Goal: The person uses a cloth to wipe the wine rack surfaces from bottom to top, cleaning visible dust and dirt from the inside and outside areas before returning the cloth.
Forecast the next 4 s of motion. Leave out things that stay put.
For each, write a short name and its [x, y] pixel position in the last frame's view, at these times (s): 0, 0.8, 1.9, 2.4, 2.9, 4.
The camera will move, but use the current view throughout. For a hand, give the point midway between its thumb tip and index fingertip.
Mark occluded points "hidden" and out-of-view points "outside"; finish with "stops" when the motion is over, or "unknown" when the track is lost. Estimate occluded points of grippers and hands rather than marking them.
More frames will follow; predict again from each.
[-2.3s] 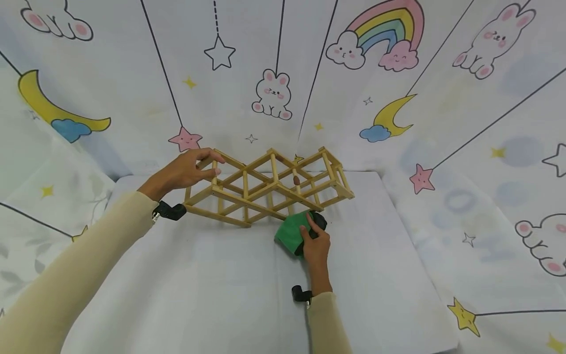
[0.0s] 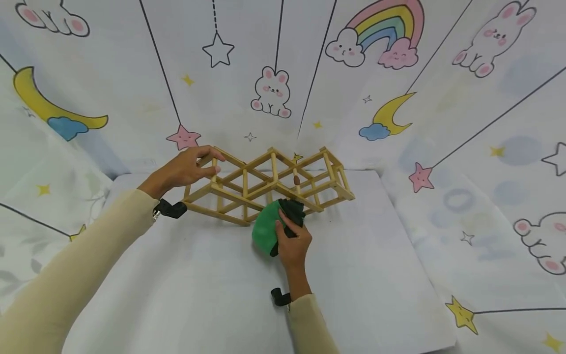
green and black cloth: [274, 226] [284, 224] [272, 232] [266, 230] [286, 235] [270, 238]
right hand: [278, 217] [288, 217] [276, 226] [270, 223] [292, 226] [275, 230]

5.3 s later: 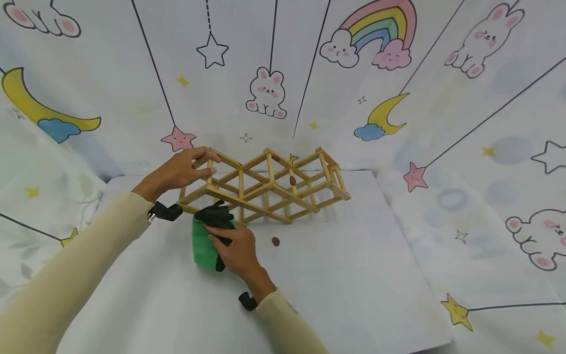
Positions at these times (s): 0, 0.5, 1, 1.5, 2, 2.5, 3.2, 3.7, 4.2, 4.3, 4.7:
green and black cloth: [210, 236] [211, 231] [198, 231] [188, 232] [198, 240] [219, 246] [219, 244] [240, 243] [246, 238] [242, 241] [228, 234]
right hand: [208, 231] [210, 224] [198, 229] [192, 230] [201, 232] [223, 235] [225, 232] [248, 228] [254, 226] [250, 228] [231, 222]

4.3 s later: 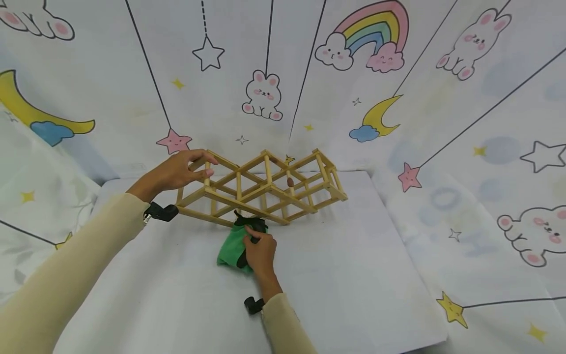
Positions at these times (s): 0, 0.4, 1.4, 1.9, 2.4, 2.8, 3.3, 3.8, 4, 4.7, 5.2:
green and black cloth: [239, 243] [225, 236] [270, 213] [323, 189] [322, 194] [315, 211] [315, 236] [329, 247] [354, 231] stops
wooden lattice wine rack: [262, 189] [262, 189] [260, 190] [261, 190] [260, 191] [257, 197] [259, 206] [262, 211] stops
left hand: [215, 169] [216, 169] [213, 167] [212, 184] [206, 185] [197, 182] [198, 183] [206, 183] [243, 207] [260, 210] [260, 209]
right hand: [247, 230] [228, 223] [269, 203] [329, 177] [327, 182] [322, 200] [321, 224] [340, 235] [364, 218] [352, 215] [352, 220]

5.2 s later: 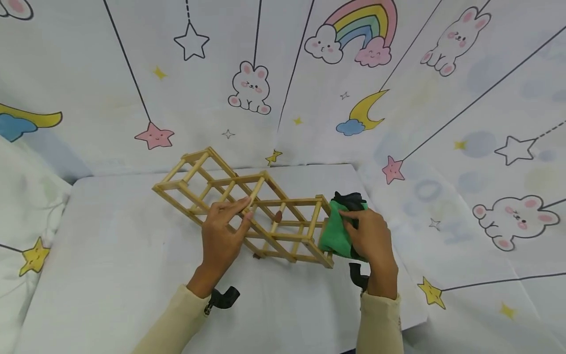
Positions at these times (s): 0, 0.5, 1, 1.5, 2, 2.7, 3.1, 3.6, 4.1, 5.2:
green and black cloth: [342, 226] [349, 236] [346, 252] [348, 254] [350, 263] [346, 253] [343, 271] [340, 270] [338, 266] [339, 210]
right hand: [342, 214] [349, 225] [342, 245] [343, 248] [346, 251] [339, 244] [336, 258] [334, 262] [333, 260] [332, 211]

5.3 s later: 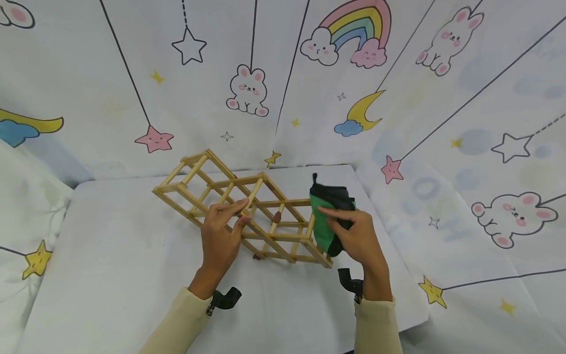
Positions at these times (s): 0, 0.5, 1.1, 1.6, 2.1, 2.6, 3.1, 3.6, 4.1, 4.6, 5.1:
green and black cloth: [331, 216] [322, 228] [331, 216] [310, 193] [279, 196] [284, 199] [285, 198] [287, 197] [295, 192] stops
left hand: [251, 209] [251, 209] [254, 212] [265, 216] stops
right hand: [325, 217] [323, 227] [326, 215] [309, 184] [275, 185] [277, 189] [278, 189] [288, 187] [299, 183] stops

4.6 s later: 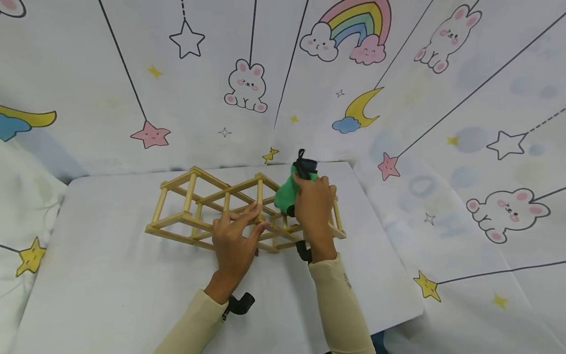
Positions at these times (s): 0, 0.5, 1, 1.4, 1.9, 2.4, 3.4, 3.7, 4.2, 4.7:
green and black cloth: [294, 187] [296, 186] [288, 194] [286, 202] [286, 202] [286, 201] [284, 203] [289, 183] [299, 172] [296, 176]
right hand: [301, 178] [299, 178] [289, 184] [285, 200] [285, 201] [285, 194] [282, 200] [287, 179] [296, 168] [293, 175]

